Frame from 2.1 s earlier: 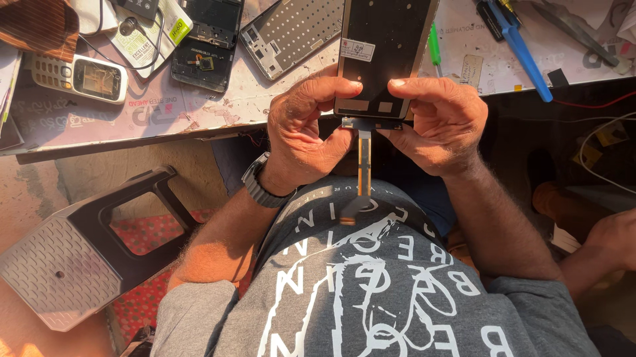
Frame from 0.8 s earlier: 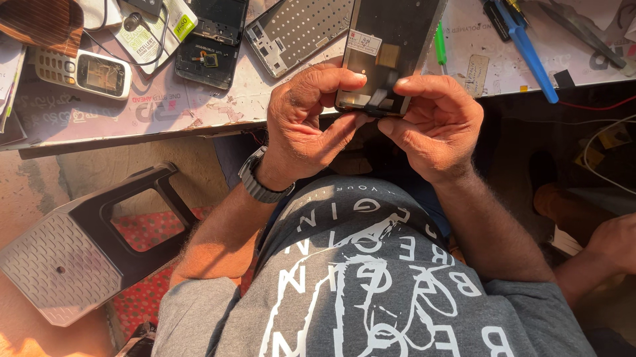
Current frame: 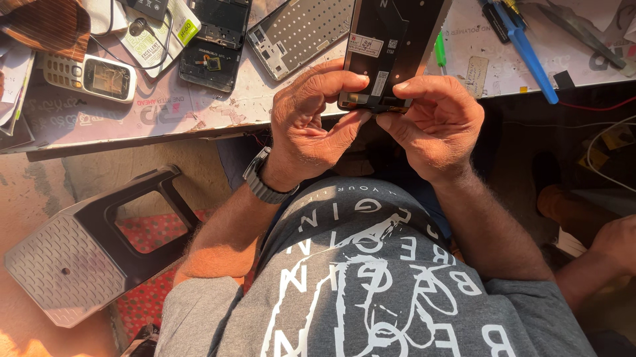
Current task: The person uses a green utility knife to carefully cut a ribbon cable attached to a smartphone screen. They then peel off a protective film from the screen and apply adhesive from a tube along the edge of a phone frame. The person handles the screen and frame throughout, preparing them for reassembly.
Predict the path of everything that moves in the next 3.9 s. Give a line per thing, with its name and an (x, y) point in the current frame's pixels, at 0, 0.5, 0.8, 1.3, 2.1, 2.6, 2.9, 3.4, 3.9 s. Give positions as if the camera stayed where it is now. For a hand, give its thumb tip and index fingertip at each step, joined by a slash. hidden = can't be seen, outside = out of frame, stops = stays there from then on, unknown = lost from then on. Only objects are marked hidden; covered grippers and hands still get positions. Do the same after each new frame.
smartphone screen with ribbon cable: (392, 43) (397, 36) (395, 35) (392, 31) (393, 29) (391, 28) (390, 28) (387, 27) (381, 26)
left hand: (369, 117)/(362, 83) (367, 113)/(364, 78) (367, 110)/(365, 80) (368, 109)/(362, 77) (369, 106)/(365, 71) (362, 107)/(357, 66) (361, 104)/(357, 65) (360, 97)/(355, 67) (357, 97)/(350, 69)
right hand: (383, 119)/(401, 90) (384, 118)/(401, 87) (383, 114)/(413, 89) (388, 109)/(427, 81) (384, 108)/(424, 70) (380, 108)/(416, 69) (378, 108)/(412, 64) (374, 103)/(399, 56) (371, 102)/(379, 85)

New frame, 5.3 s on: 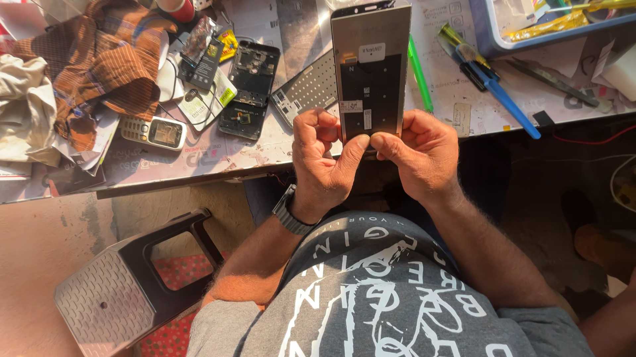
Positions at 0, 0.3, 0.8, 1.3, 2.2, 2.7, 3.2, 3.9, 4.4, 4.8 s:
smartphone screen with ribbon cable: (372, 78) (372, 79) (377, 78) (400, 97) (404, 98) (399, 95) (404, 89) (401, 83) (396, 85) (394, 84)
left hand: (362, 140)/(334, 119) (362, 139)/(332, 116) (362, 140)/(333, 116) (371, 157)/(346, 126) (375, 154)/(352, 123) (375, 146)/(349, 116) (381, 139)/(374, 108) (374, 133)/(378, 119) (377, 143)/(378, 125) (375, 141)/(378, 121)
right hand: (380, 138)/(382, 128) (380, 137)/(380, 128) (394, 118)/(400, 110) (434, 68)/(472, 10) (403, 111)/(420, 82) (401, 117)/(418, 108) (395, 133)/(404, 121) (397, 147)/(412, 110) (395, 142)/(397, 126) (392, 140)/(392, 120)

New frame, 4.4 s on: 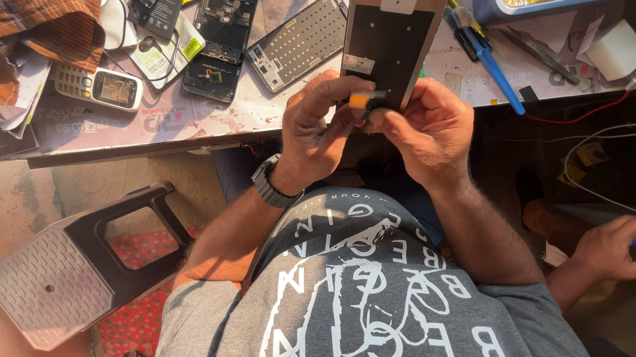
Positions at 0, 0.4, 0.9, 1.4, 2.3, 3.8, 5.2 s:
smartphone screen with ribbon cable: (388, 48) (385, 47) (379, 46) (366, 50) (377, 54) (381, 50) (428, 79)
left hand: (364, 113)/(367, 92) (361, 110)/(367, 88) (358, 105)/(364, 85) (352, 103)/(354, 82) (346, 109)/(364, 91) (361, 106)/(369, 87) (393, 83)/(392, 44)
right hand: (383, 112)/(385, 95) (381, 110)/(381, 88) (373, 107)/(376, 90) (406, 115)/(397, 71) (383, 113)/(387, 77) (393, 106)/(384, 82) (453, 147)/(413, 72)

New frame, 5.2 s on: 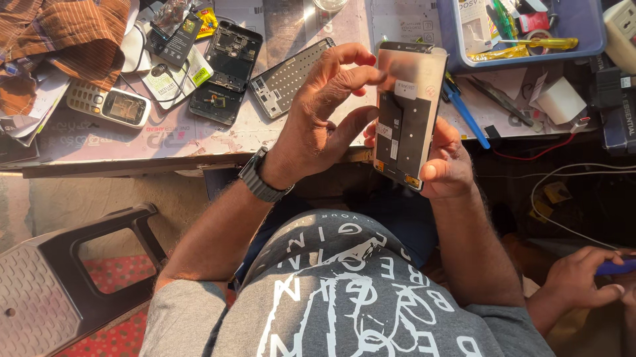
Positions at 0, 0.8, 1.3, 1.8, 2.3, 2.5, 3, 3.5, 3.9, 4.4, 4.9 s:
smartphone screen with ribbon cable: (407, 114) (416, 104) (414, 105) (414, 101) (415, 100) (415, 101) (422, 93) (427, 93) (433, 97) (449, 98) (424, 99)
perforated metal phone frame: (293, 77) (293, 77) (293, 77) (293, 77) (293, 77) (293, 77) (293, 77) (293, 77) (305, 79) (313, 66) (322, 67)
left hand: (378, 115)/(377, 83) (360, 124)/(358, 116) (351, 134)/(347, 128) (346, 137)/(341, 134) (337, 147)/(332, 137) (333, 147)/(325, 134) (293, 85)/(293, 51) (315, 100)/(296, 43) (316, 80)/(302, 58) (320, 56)/(331, 46) (332, 55)/(344, 40)
right hand: (430, 173)/(395, 108) (430, 163)/(407, 105) (436, 160)/(404, 106) (437, 152)/(399, 105) (438, 150)/(399, 103) (431, 154)/(400, 99) (431, 162)/(418, 90) (429, 165)/(430, 83) (433, 164)/(434, 82) (448, 167)/(441, 89) (421, 171)/(432, 88)

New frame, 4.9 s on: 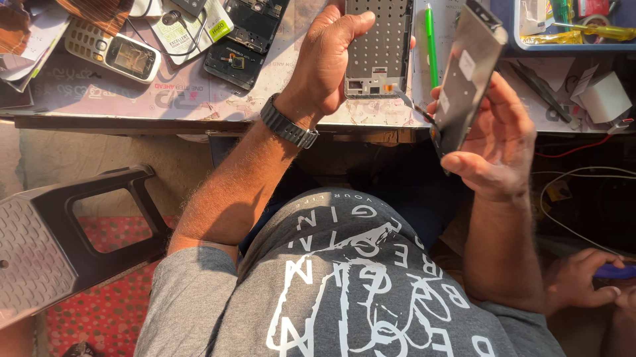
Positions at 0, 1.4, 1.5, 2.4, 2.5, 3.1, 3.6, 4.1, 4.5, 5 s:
smartphone screen with ribbon cable: (465, 81) (460, 91) (457, 91) (438, 93) (437, 93) (438, 90) (432, 84) (432, 82) (431, 81) (448, 83)
perforated metal phone frame: (379, 30) (377, 39) (377, 42) (377, 32) (377, 33) (382, 41) (384, 41) (387, 47) (386, 50) (377, 49)
left hand: (365, 20)/(380, 5) (334, 28)/(389, 19) (335, 32)/(387, 20) (341, 42)/(384, 19) (343, 46)/(381, 19) (357, 74)/(376, 21) (364, 78)/(380, 20) (370, 85)/(380, 22) (368, 86)/(380, 20) (360, 74)/(371, 14)
right hand: (451, 160)/(475, 69) (435, 165)/(469, 82) (434, 163)/(467, 83) (421, 161)/(456, 81) (420, 160)/(455, 81) (421, 160)/(462, 81) (418, 157)/(458, 75) (417, 155)/(458, 73) (419, 158)/(460, 74) (432, 159)/(473, 69)

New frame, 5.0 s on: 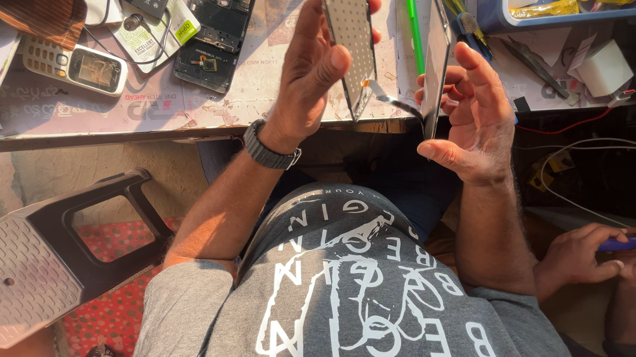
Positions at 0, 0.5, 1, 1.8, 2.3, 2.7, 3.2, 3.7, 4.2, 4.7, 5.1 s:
smartphone screen with ribbon cable: (435, 67) (480, 69) (515, 71) (523, 70) (509, 76) (492, 80) (470, 85) (464, 85) (464, 75) (415, 80) (394, 83)
perforated metal phone frame: (351, 42) (353, 37) (358, 32) (383, 39) (349, 31) (339, 29) (323, 39) (333, 45) stops
left hand: (339, 66)/outside (351, 68)/(350, 4) (369, 72)/(342, 1) (404, 92)/(353, 2) (334, 18)/(364, 5) (321, 17)/(334, 22) (311, 31)/(301, 23) (359, 83)/(363, 30) (375, 127)/(392, 33) (370, 112)/(366, 56) (374, 141)/(352, 58)
right hand: (423, 149)/(461, 49) (484, 136)/(454, 78) (518, 139)/(477, 80) (524, 140)/(482, 76) (513, 148)/(471, 83) (499, 150)/(458, 87) (481, 156)/(440, 93) (476, 156)/(437, 89) (479, 140)/(441, 79) (420, 155)/(402, 76) (398, 162)/(406, 67)

